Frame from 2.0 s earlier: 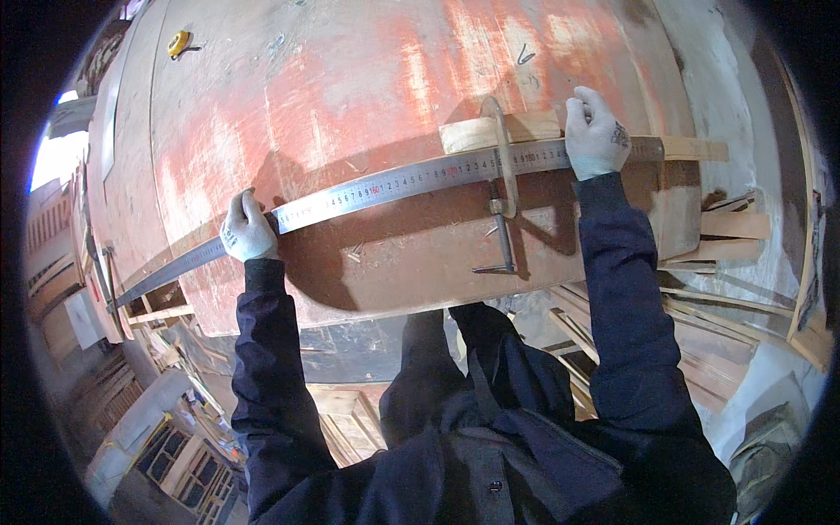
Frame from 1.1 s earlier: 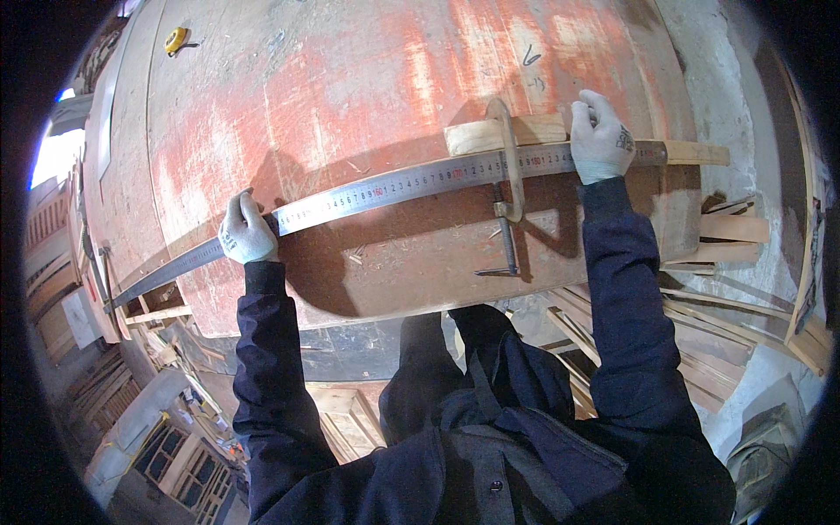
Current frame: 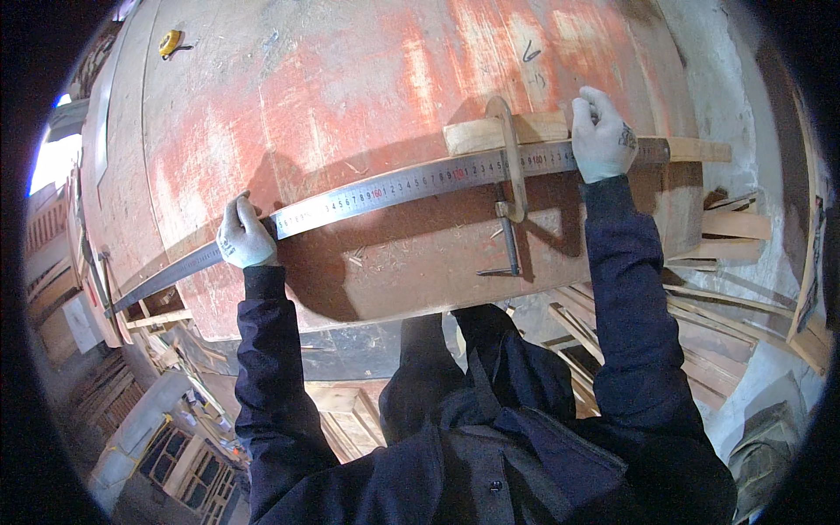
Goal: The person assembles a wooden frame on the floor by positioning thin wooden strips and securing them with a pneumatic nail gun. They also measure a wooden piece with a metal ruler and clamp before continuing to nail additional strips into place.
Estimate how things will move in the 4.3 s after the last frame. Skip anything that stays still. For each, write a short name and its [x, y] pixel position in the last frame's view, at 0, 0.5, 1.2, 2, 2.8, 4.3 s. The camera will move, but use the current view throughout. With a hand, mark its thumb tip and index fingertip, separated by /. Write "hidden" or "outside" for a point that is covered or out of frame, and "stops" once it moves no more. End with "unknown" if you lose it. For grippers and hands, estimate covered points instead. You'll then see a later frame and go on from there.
left hand: [241, 201]/[247, 194] [237, 202]/[246, 193] [242, 377]/[254, 347] outside [507, 429]/[509, 424] [488, 509]/[488, 506]
right hand: [578, 99]/[584, 92] [574, 95]/[581, 87] [640, 80]/[635, 68] [388, 336]/[379, 321] outside [413, 494]/[409, 491]

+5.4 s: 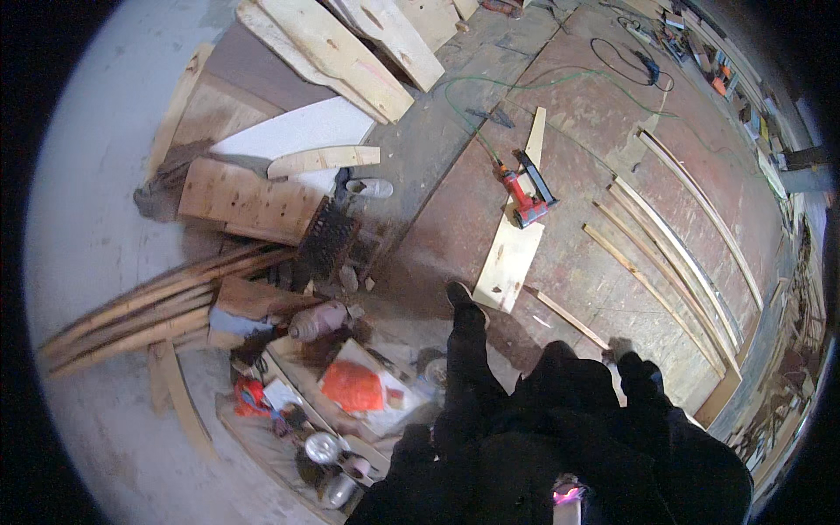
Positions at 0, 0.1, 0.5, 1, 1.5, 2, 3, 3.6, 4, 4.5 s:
red pneumatic nail gun: [525, 196] [525, 196] [525, 196] [525, 196] [522, 201] [537, 202] [497, 207] [485, 214] [482, 244] [485, 242]
tapered notched plywood board: [514, 236] [514, 236] [514, 236] [514, 236] [514, 236] [514, 236] [514, 236] [514, 236] [515, 229] [497, 225]
green air hose: [453, 85] [453, 85] [453, 85] [453, 85] [456, 79] [462, 101] [499, 20] [575, 157] stops
left hand: [441, 405]/[439, 397] [413, 383]/[412, 380] [358, 186]/[362, 187] [435, 137]/[435, 141] [472, 131]/[479, 125] [456, 109]/[456, 110] [467, 10]/[465, 9] [542, 206]/[550, 214] [529, 234]/[539, 238] [510, 233]/[512, 233]
right hand: [606, 336]/[605, 341] [597, 346]/[595, 354] [551, 296]/[547, 298] [518, 214]/[512, 217] [519, 202]/[513, 200] [543, 211]/[538, 207] [495, 215]/[493, 211] [481, 217]/[476, 211] [478, 256]/[471, 247] [482, 256]/[478, 251]

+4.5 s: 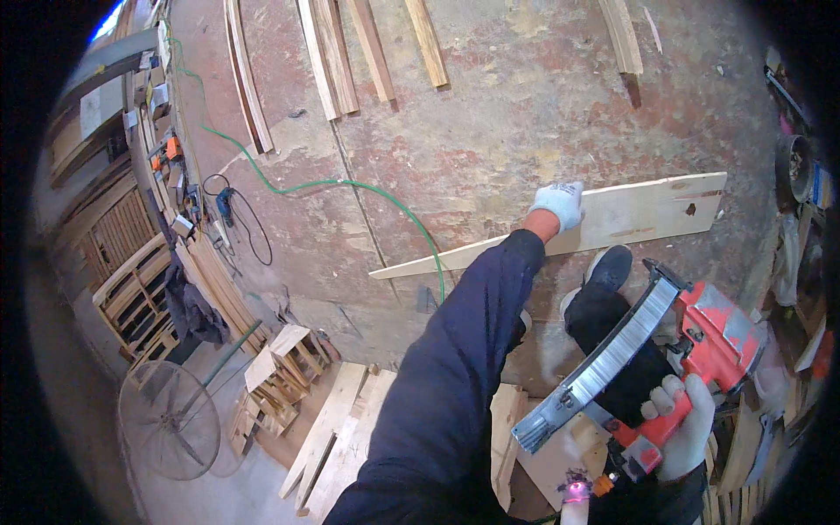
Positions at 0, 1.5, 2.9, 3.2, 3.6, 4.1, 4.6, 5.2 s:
red pneumatic nail gun: [663, 374] [650, 263] [517, 194] [512, 199] stops
tapered notched plywood board: [577, 223] [476, 92] [487, 95] [489, 95] [474, 93] [448, 103] [447, 104] [457, 101]
left hand: [581, 208]/[575, 198] [449, 95]/[446, 91] [472, 103]/[474, 94] [455, 108]/[459, 96] [417, 100]/[424, 95] [424, 78]/[435, 96] [399, 82]/[411, 92] [391, 46]/[392, 58]
right hand: [697, 374]/[686, 386] [671, 265]/[662, 264] [484, 210]/[490, 204] [495, 110]/[495, 111] [432, 103]/[436, 95] [369, 100]/[409, 106] [381, 101]/[408, 99] [385, 102]/[400, 106]

